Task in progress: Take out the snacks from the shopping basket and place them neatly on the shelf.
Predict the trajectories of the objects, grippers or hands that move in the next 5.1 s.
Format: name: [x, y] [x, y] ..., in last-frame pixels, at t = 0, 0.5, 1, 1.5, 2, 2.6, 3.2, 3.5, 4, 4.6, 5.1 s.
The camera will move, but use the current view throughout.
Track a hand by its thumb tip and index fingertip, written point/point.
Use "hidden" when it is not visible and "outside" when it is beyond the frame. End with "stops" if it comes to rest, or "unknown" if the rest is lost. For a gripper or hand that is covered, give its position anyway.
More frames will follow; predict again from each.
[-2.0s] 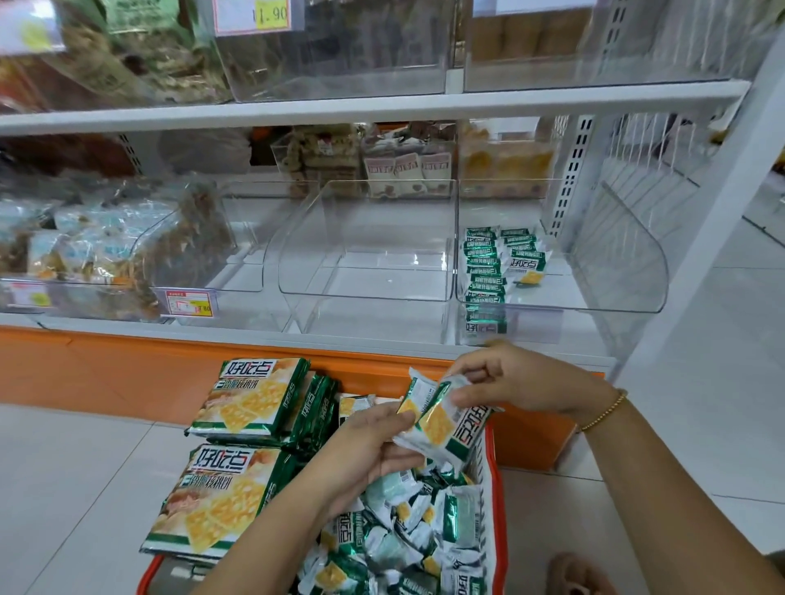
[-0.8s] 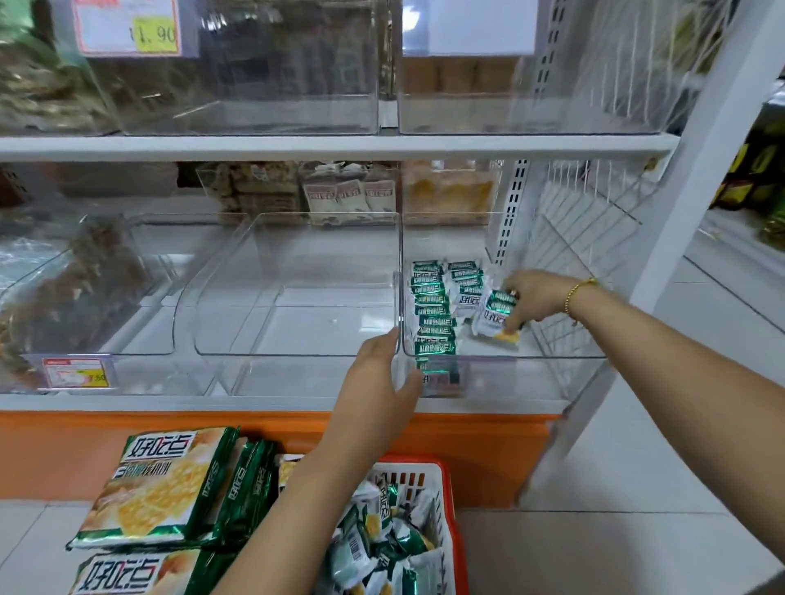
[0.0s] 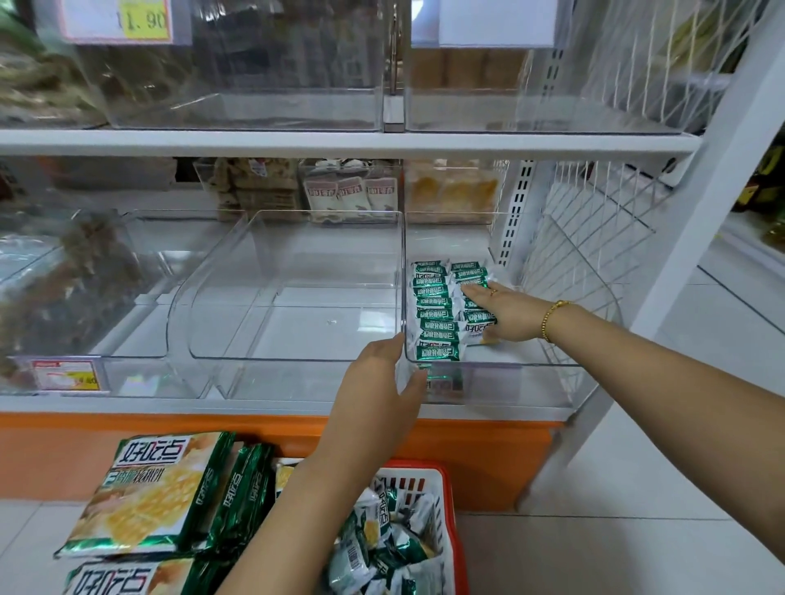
bunch of small green and white cracker packets: hidden hidden hidden hidden [331, 548] [344, 520] [362, 468] [412, 396] [510, 327] [485, 345] [490, 349]
left hand: [424, 358]/[412, 312] [360, 413]/[365, 429] outside/[296, 588] outside [305, 564]/[297, 527] [327, 538]/[324, 533] [346, 490]/[357, 480] [385, 411]/[406, 397] [402, 372]/[405, 339] [405, 366]/[407, 334] [352, 484]/[333, 512]
right hand: [486, 332]/[464, 284] [457, 337]/[472, 343] outside/[322, 520] [365, 553]/[321, 507] [317, 567]/[324, 553] [345, 501]/[345, 498] [364, 466]/[368, 439] [404, 388]/[404, 400] [509, 342]/[504, 303] [479, 355]/[474, 314] [421, 429]/[432, 427]

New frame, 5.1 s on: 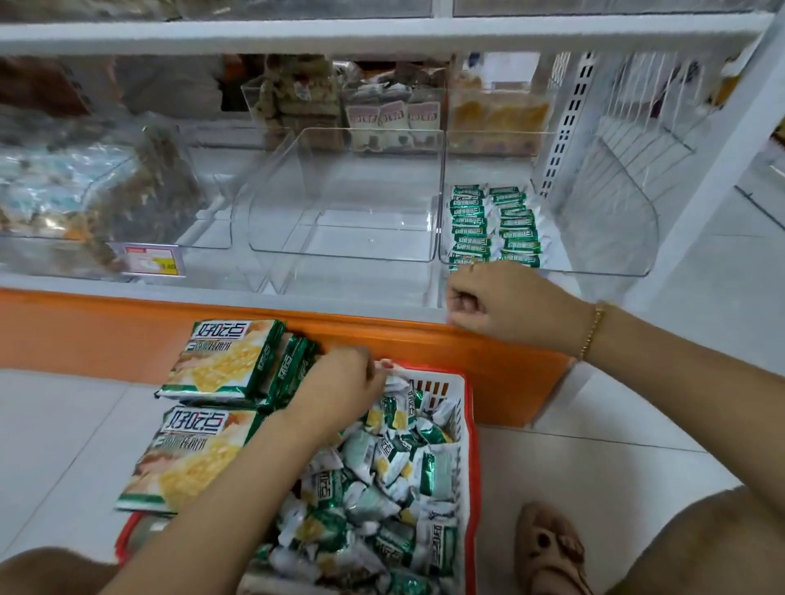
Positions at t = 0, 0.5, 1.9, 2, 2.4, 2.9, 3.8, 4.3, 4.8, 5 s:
bunch of small green and white cracker packets: hidden hidden [315, 434] [319, 433] [333, 437] [371, 386] [542, 232] [534, 262] [525, 281] [522, 282]
left hand: [384, 364]/[368, 381] [336, 486]/[338, 460] [309, 443]/[285, 437] [314, 442]/[302, 445] [327, 439]/[325, 448] [356, 382]/[371, 383] [429, 277]/[425, 233] [432, 268]/[430, 232] stops
right hand: [448, 316]/[458, 312] [454, 475]/[426, 446] [367, 453]/[388, 453] [369, 453]/[397, 424] [387, 457]/[406, 449] [390, 384]/[395, 380] [540, 262]/[536, 203] [539, 275]/[515, 242] [517, 275]/[531, 268] [508, 270]/[552, 259]

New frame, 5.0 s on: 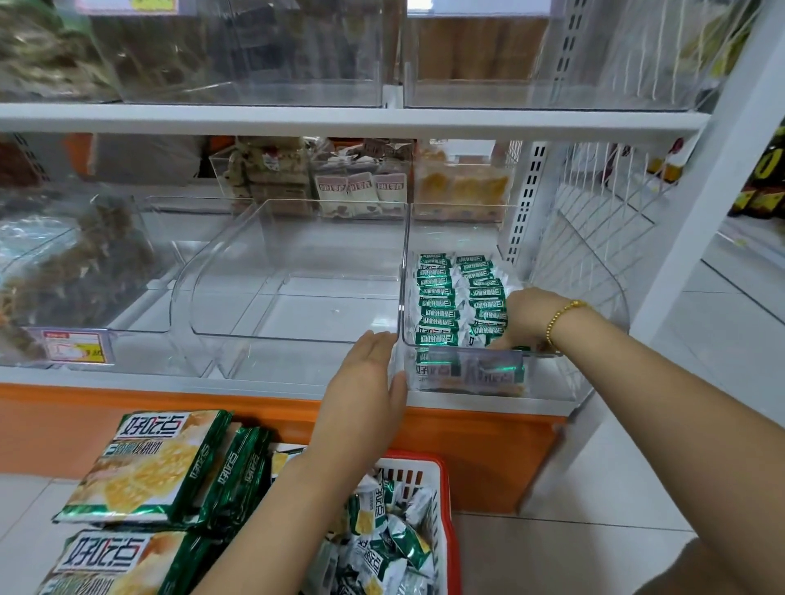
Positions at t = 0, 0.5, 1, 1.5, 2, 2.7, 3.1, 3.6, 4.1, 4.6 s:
bunch of small green and white cracker packets: hidden hidden hidden hidden outside [355, 510] [365, 447] [433, 356] [519, 225] [512, 252]
left hand: [399, 356]/[394, 311] [388, 374]/[385, 324] [302, 544]/[278, 577] outside outside [307, 538]/[316, 533] [338, 489]/[354, 464] [431, 344]/[442, 341] [410, 315]/[398, 282] [404, 315]/[399, 286]
right hand: [480, 345]/[524, 335] [491, 349]/[521, 341] [373, 492]/[405, 486] outside outside [387, 517]/[385, 507] [392, 465]/[382, 465] [430, 359]/[411, 358] [503, 240]/[536, 224] [536, 255]/[535, 233]

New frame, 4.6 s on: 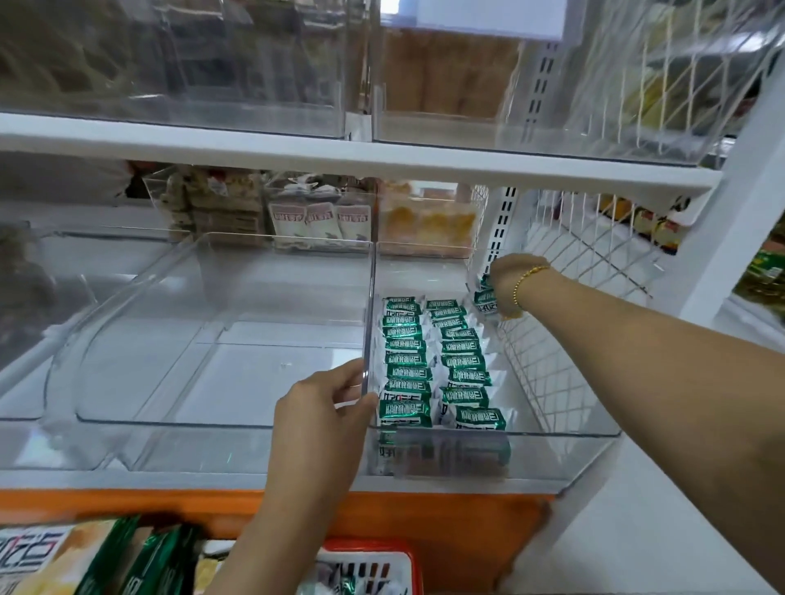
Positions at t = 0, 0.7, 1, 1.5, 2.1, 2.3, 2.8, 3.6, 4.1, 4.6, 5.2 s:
bunch of small green and white cracker packets: [487, 298] [483, 314] [487, 318] [493, 324] stops
bunch of small green and white cracker packets: hidden hidden hidden hidden [310, 589] outside outside outside outside [355, 587] [487, 308]
left hand: [369, 387]/[363, 348] [370, 397]/[359, 355] [324, 427]/[336, 469] outside outside outside outside outside outside outside/[350, 578] [378, 438]/[364, 374]
right hand: [513, 303]/[510, 278] [502, 316]/[485, 287] [465, 309]/[472, 311] outside/[332, 572] [302, 580]/outside outside outside outside outside outside/[372, 527] [484, 348]/[498, 308]

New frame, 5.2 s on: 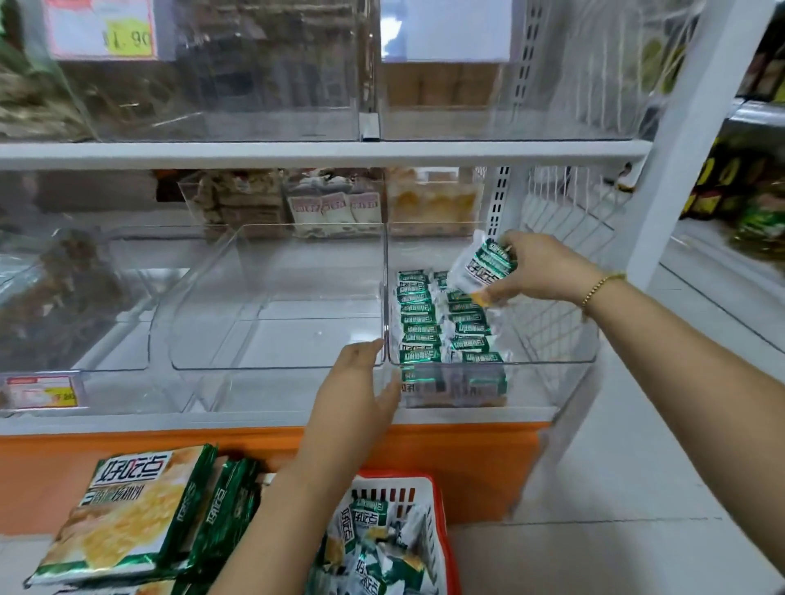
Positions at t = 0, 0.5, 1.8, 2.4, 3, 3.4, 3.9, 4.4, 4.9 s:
bunch of small green and white cracker packets: [482, 269] [495, 296] [502, 305] stops
bunch of small green and white cracker packets: hidden hidden hidden hidden [293, 555] [283, 529] [291, 469] [356, 412] [491, 285]
left hand: [398, 367]/[385, 323] [395, 361]/[386, 313] outside outside [302, 559]/[307, 579] [250, 526]/[285, 516] [286, 505]/[301, 495] [368, 390]/[373, 396] [409, 354]/[391, 319]
right hand: [479, 299]/[491, 267] [518, 299]/[508, 280] [377, 576]/[385, 521] outside/[361, 570] [332, 529]/[321, 478] [329, 527]/[278, 527] [286, 517]/[306, 453] [370, 441]/[357, 367] [478, 315]/[497, 282]

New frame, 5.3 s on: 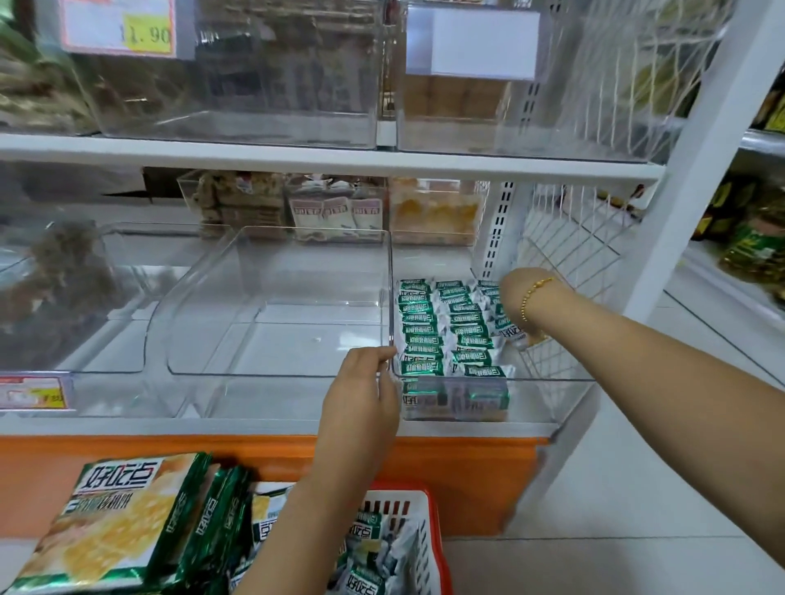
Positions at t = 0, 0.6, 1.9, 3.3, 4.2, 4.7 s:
bunch of small green and white cracker packets: [509, 324] [506, 333] [516, 348] [516, 348] [516, 348] hidden
bunch of small green and white cracker packets: hidden hidden outside [345, 501] [517, 296] [524, 347]
left hand: [387, 365]/[395, 341] [373, 373]/[395, 347] outside [337, 545]/[357, 489] [449, 390]/[454, 355] [446, 400]/[455, 346]
right hand: [523, 311]/[519, 296] [522, 337]/[508, 323] outside/[286, 571] [374, 512]/[371, 496] [516, 332]/[511, 272] [536, 370]/[523, 339]

